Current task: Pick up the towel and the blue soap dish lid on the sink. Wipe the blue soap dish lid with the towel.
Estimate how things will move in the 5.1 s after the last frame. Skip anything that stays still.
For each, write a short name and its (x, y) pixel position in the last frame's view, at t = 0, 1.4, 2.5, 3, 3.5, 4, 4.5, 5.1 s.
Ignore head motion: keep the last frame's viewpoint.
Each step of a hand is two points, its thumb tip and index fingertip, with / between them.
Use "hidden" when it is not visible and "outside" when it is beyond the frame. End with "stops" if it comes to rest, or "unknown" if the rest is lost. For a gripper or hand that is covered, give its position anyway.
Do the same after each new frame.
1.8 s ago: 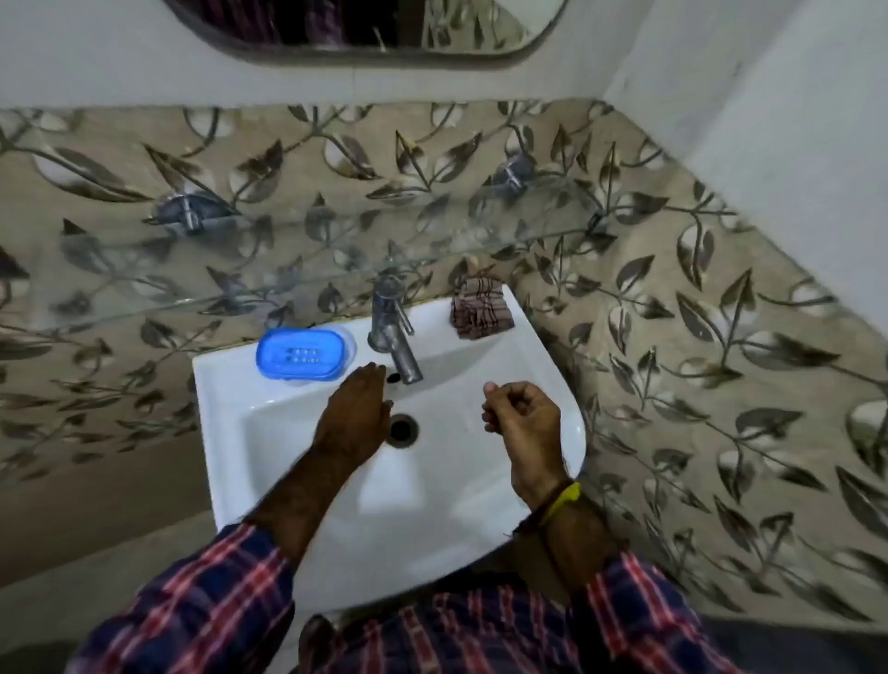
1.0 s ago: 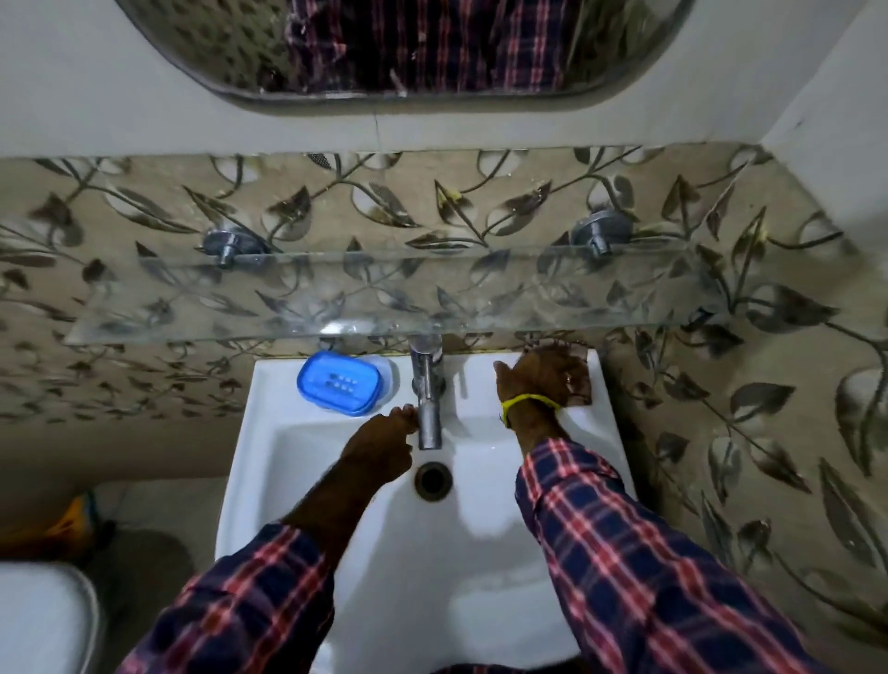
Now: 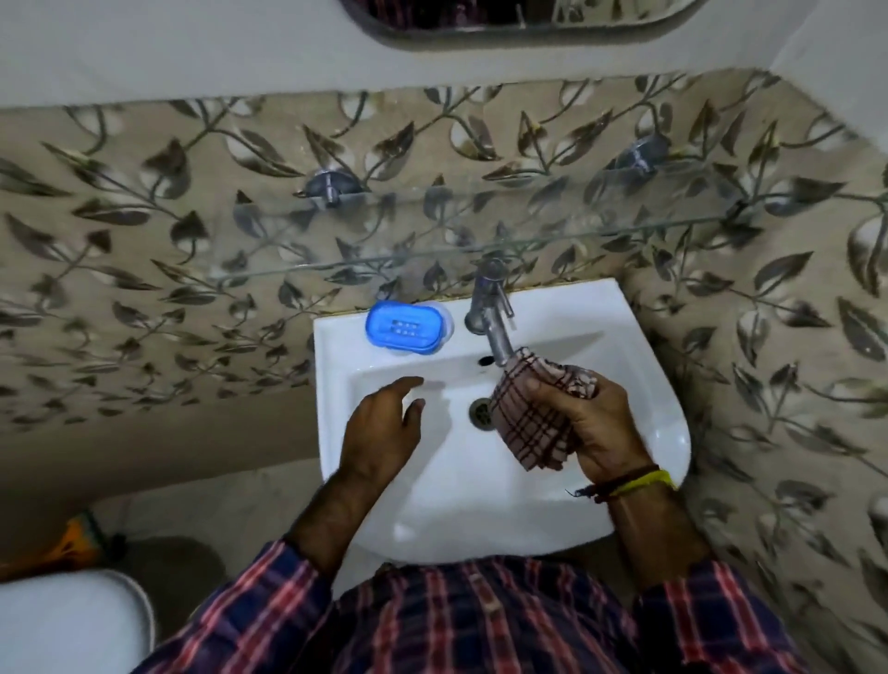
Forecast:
pink checked towel: (536, 410) (461, 373) (513, 422) (551, 386) (560, 367) (551, 362) (549, 370) (544, 372)
blue soap dish lid: (405, 327) (403, 331) (426, 372) (423, 355) (456, 347) (482, 357) (491, 372) (485, 365)
left hand: (420, 401)/(419, 376) (364, 324)/(368, 327) (375, 346)/(419, 332) (395, 327)/(447, 321) (424, 303)/(485, 313) (466, 308)/(491, 297) (479, 321)/(513, 307) (486, 316)/(510, 306)
right hand: (529, 383)/(532, 371) (445, 348)/(456, 342) (496, 394)/(483, 379) (534, 353)/(536, 340) (538, 342)/(519, 330) (517, 326)/(511, 314) (517, 327)/(502, 315) (514, 332)/(503, 315)

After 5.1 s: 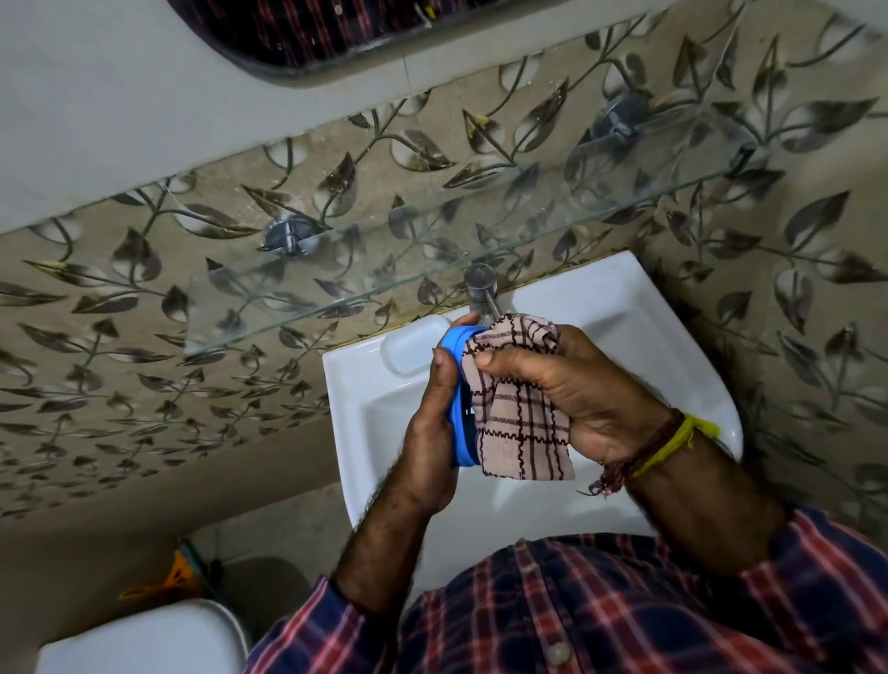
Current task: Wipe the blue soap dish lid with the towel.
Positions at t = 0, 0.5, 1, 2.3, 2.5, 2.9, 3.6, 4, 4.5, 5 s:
pink checked towel: (519, 399) (517, 395) (527, 397) (513, 438) (519, 438) (505, 420) (499, 433) (493, 441) (529, 408) (519, 407)
blue soap dish lid: (463, 395) (467, 398) (471, 395) (464, 372) (466, 377) (469, 375) (468, 385) (450, 376) (466, 364) (467, 383)
left hand: (449, 346)/(484, 324) (450, 355)/(485, 329) (463, 351)/(483, 321) (442, 323)/(477, 312) (440, 328)/(486, 320) (437, 320)/(497, 340) (434, 322)/(491, 347) (425, 311)/(474, 341) (502, 372)/(476, 313) (466, 339)/(481, 316)
right hand: (480, 359)/(467, 342) (481, 352)/(471, 341) (481, 358)/(471, 347) (468, 417)/(465, 416) (471, 421)/(475, 422) (469, 435)/(473, 426) (475, 452)/(465, 434) (469, 442)/(469, 427) (481, 375)/(466, 368) (482, 378)/(469, 364)

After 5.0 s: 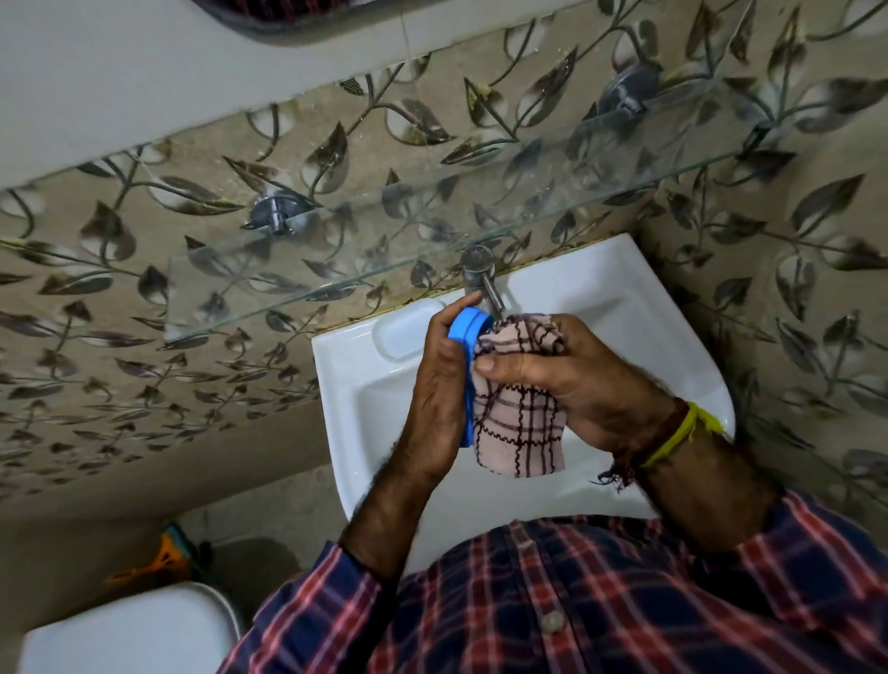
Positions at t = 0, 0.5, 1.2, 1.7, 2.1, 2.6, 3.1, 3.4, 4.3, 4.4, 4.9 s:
pink checked towel: (520, 397) (518, 414) (492, 421) (517, 407) (509, 412) (500, 418) (510, 405) (562, 375) (506, 353) (504, 354) (489, 376)
blue soap dish lid: (468, 372) (470, 370) (456, 366) (459, 375) (453, 374) (449, 361) (451, 358) (434, 359) (473, 381) stops
left hand: (468, 327)/(481, 302) (440, 301)/(482, 293) (431, 288)/(473, 307) (491, 380)/(473, 306) (440, 342)/(466, 295) (391, 323)/(479, 296) (409, 316)/(464, 305) (367, 320)/(460, 315) (431, 330)/(511, 327) (429, 332)/(509, 324) (425, 335)/(493, 323)
right hand: (483, 367)/(468, 353) (472, 388)/(464, 377) (451, 440)/(453, 420) (471, 371)/(465, 371) (461, 374)/(449, 363) (455, 383)/(452, 376) (462, 369)/(460, 362) (537, 347)/(524, 321) (467, 329)/(478, 309) (466, 331)/(476, 313) (466, 377)/(458, 356)

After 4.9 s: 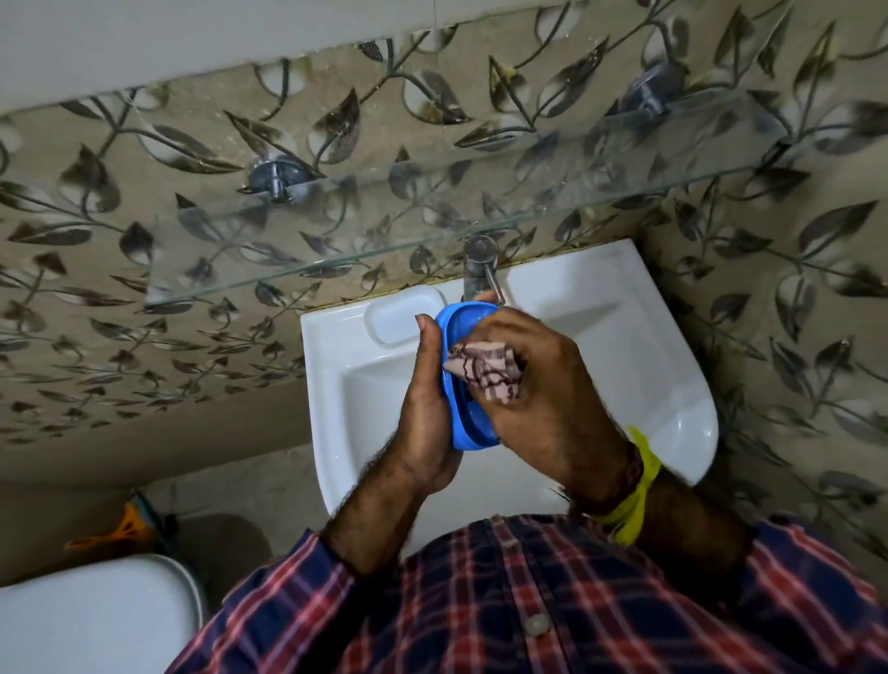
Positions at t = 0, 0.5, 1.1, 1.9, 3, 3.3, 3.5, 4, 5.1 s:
pink checked towel: (488, 370) (486, 367) (490, 399) (487, 392) (474, 388) (490, 345) (475, 372) (466, 351) (476, 342)
blue soap dish lid: (469, 375) (469, 365) (464, 348) (460, 348) (439, 332) (463, 355) (442, 337) (454, 350) (466, 376)
left hand: (426, 322)/(495, 316) (425, 309)/(487, 297) (417, 298)/(492, 287) (392, 302)/(497, 305) (387, 287)/(470, 287) (409, 303)/(499, 301) (392, 286)/(463, 280) (412, 307)/(487, 292) (428, 325)/(496, 310)
right hand: (465, 369)/(459, 346) (462, 375)/(462, 361) (464, 409)/(461, 399) (472, 409)/(462, 386) (469, 390)/(459, 368) (487, 359)/(481, 340) (472, 375)/(463, 358) (463, 341)/(463, 329) (470, 322)/(461, 319)

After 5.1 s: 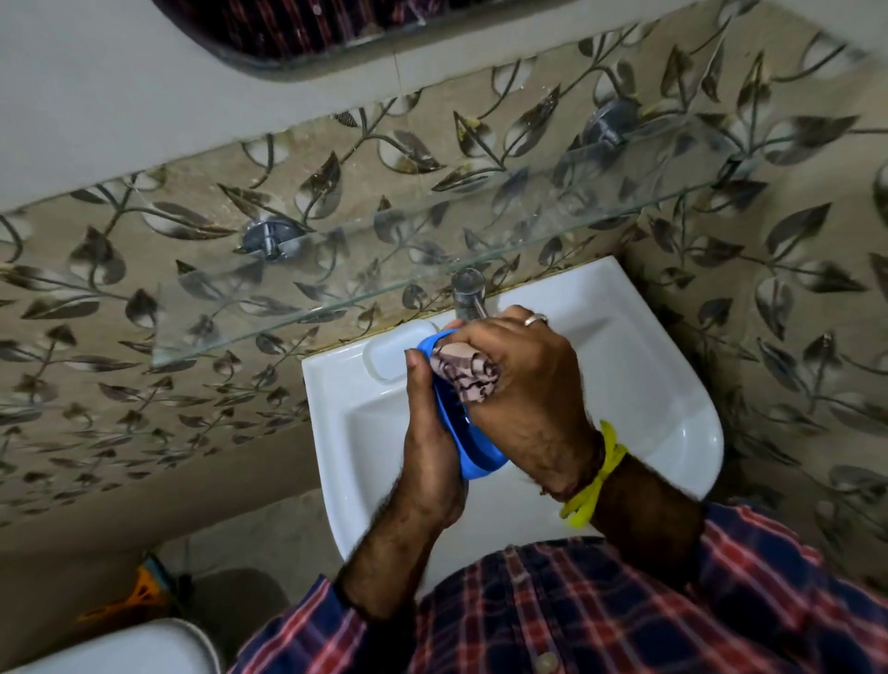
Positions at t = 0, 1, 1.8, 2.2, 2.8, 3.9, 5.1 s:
pink checked towel: (466, 371) (488, 368) (477, 361) (481, 385) (475, 382) (475, 414) (535, 400)
blue soap dish lid: (461, 404) (467, 407) (469, 396) (462, 397) (453, 387) (447, 378) (445, 394)
left hand: (420, 359)/(484, 338) (422, 352)/(479, 332) (429, 345)/(491, 334) (416, 343)/(490, 340) (409, 337)/(481, 344) (416, 333)/(466, 328) (445, 347)/(452, 336)
right hand: (457, 353)/(450, 350) (477, 370)/(477, 355) (481, 348)/(474, 336) (485, 371)/(465, 356) (488, 395)/(477, 376) (478, 422)/(469, 397) (493, 377)/(500, 358)

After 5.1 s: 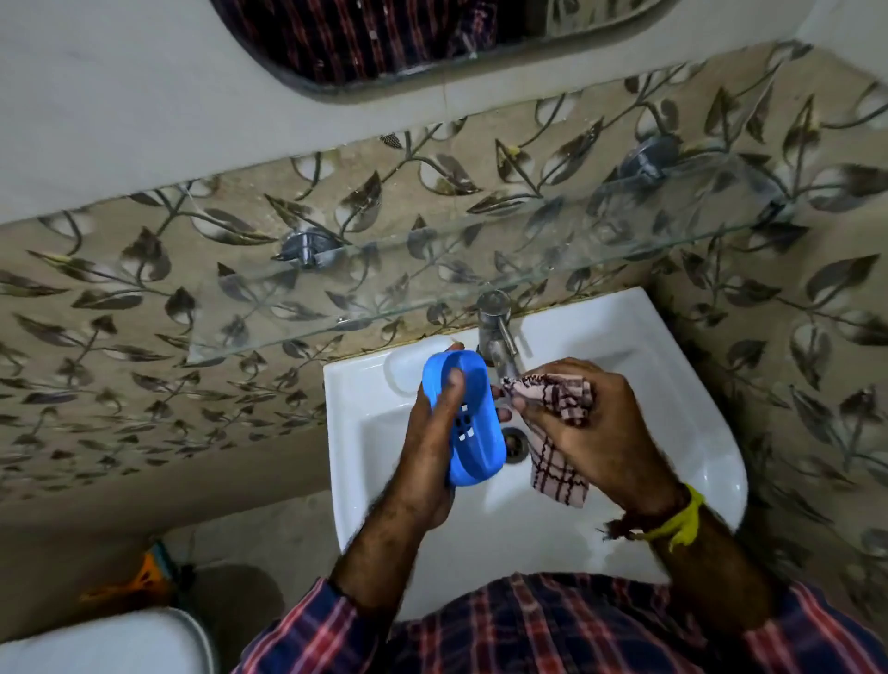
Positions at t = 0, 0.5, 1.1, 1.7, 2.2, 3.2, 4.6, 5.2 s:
pink checked towel: (555, 431) (503, 399) (504, 437) (502, 460) (530, 450) (513, 424) (508, 440) (504, 427)
blue soap dish lid: (465, 417) (476, 432) (473, 458) (464, 476) (452, 464) (459, 435) (434, 437) (426, 423)
left hand: (469, 371)/(475, 359) (492, 402)/(489, 405) (479, 430)/(479, 436) (463, 446)/(473, 446) (465, 429)/(462, 420) (474, 409)/(462, 389) (442, 424)/(423, 401) (434, 410)/(410, 388)
right hand: (514, 403)/(523, 386) (495, 384)/(478, 360) (482, 409)/(466, 396) (476, 434)/(465, 406) (506, 433)/(492, 391) (488, 405)/(488, 366) (498, 413)/(473, 389) (495, 403)/(474, 373)

